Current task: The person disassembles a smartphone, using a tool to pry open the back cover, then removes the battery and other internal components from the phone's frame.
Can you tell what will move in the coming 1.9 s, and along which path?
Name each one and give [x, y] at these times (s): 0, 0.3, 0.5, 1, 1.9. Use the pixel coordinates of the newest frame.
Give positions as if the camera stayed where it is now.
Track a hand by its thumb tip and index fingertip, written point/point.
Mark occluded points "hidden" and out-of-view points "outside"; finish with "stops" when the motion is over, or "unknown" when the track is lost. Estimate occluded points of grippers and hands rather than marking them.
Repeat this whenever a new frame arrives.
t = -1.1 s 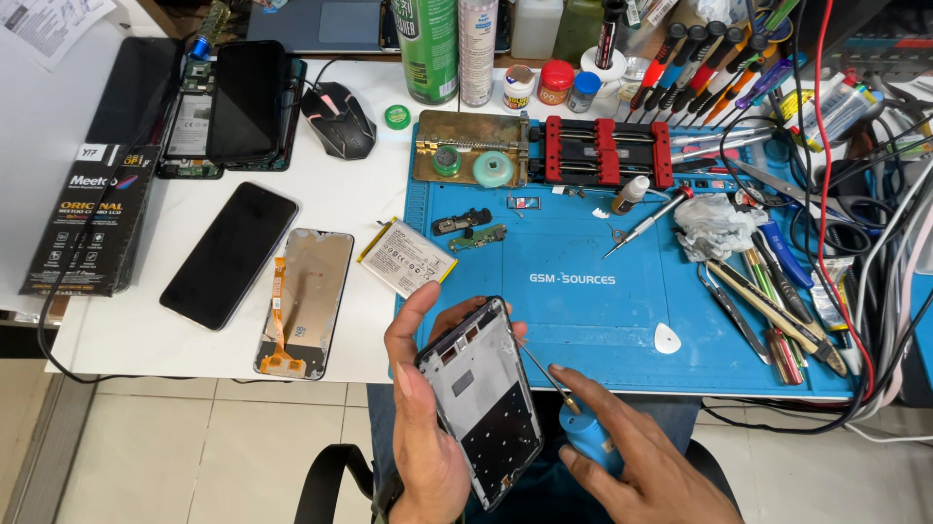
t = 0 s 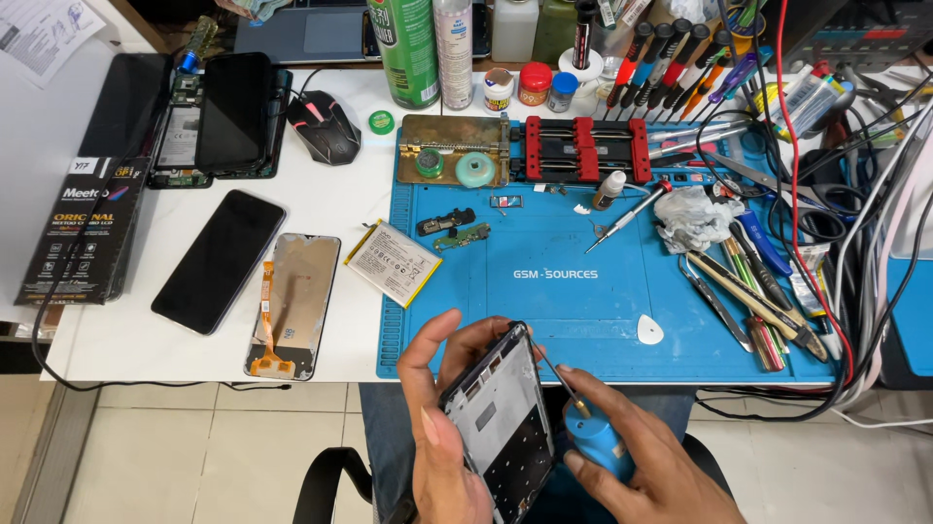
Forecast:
left hand: [432, 422]/[456, 326] [430, 419]/[458, 326] [434, 429]/[457, 328] [464, 463]/[459, 340] [425, 434]/[440, 331]

